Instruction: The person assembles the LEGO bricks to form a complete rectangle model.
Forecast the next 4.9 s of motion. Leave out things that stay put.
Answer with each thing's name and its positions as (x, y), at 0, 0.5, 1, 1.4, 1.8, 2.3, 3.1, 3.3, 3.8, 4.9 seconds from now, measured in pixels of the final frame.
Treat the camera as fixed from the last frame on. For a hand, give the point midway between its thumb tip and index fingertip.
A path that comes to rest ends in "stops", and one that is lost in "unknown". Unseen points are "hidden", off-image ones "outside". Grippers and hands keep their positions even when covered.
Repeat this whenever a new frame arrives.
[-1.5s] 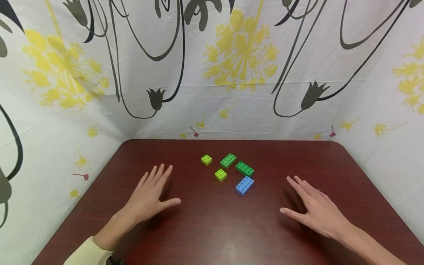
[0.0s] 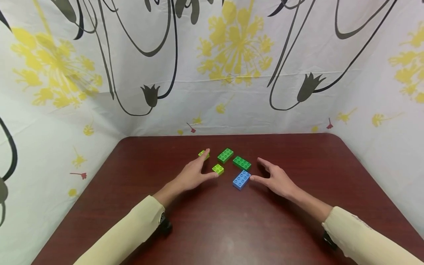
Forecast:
light green 2x4 brick: (225, 155) (225, 155) (225, 155) (225, 155) (225, 155) (225, 155) (226, 155) (226, 155) (223, 153) (215, 167)
left hand: (218, 161) (225, 160) (228, 158) (229, 157) (228, 156) (228, 156) (228, 155) (227, 155) (224, 152) (216, 168)
right hand: (259, 167) (254, 162) (252, 161) (251, 162) (250, 163) (249, 162) (250, 162) (250, 161) (252, 160) (252, 170)

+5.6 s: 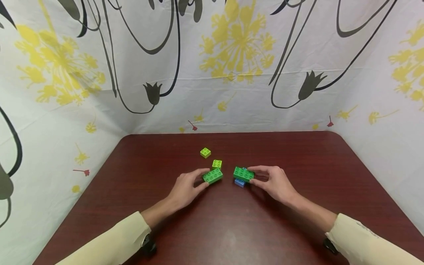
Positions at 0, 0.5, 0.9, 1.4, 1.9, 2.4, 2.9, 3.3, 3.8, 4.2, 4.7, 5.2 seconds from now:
light green 2x4 brick: (213, 176) (212, 184) (213, 188) (213, 193) (215, 195) stops
dark green 2x4 brick: (243, 174) (244, 183) (243, 189) (242, 194) (240, 195) stops
left hand: (213, 177) (212, 185) (212, 189) (213, 192) (215, 194) unknown
right hand: (253, 176) (253, 186) (252, 190) (251, 195) (249, 195) (248, 195) (247, 195) stops

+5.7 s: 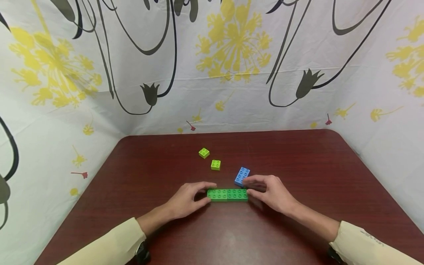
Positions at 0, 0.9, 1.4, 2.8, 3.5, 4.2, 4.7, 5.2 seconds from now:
left hand: (217, 193) (217, 186) (221, 181) (225, 192) stops
right hand: (249, 188) (252, 177) (252, 175) (248, 174) (248, 175) (248, 175) stops

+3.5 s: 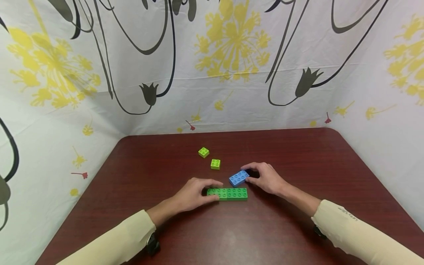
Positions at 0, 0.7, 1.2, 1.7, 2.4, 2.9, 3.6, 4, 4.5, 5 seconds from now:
blue 2x4 brick: (239, 178) (238, 177) (239, 176) (239, 176) (235, 183) (232, 186) (228, 189) stops
right hand: (248, 174) (248, 174) (250, 174) (251, 176) (246, 184) (243, 187) (238, 189) stops

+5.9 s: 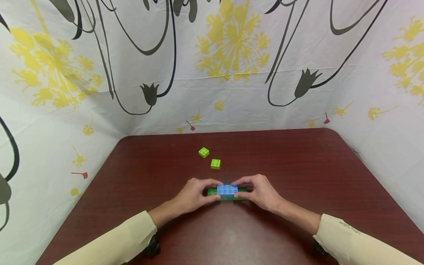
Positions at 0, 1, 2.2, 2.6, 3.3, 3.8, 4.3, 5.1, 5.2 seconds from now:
left hand: (226, 192) (227, 190) (227, 190) (227, 190) (226, 190) (226, 190) (226, 190) (217, 163) (217, 161)

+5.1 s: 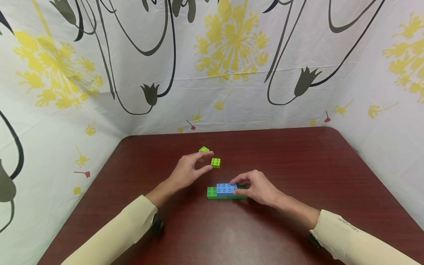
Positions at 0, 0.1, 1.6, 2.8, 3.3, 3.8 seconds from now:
lime green 2x2 brick: (216, 163) (216, 163) (216, 163) (214, 168) (211, 172) (207, 177)
left hand: (217, 162) (217, 160) (220, 160) (218, 167) (215, 171) (211, 177)

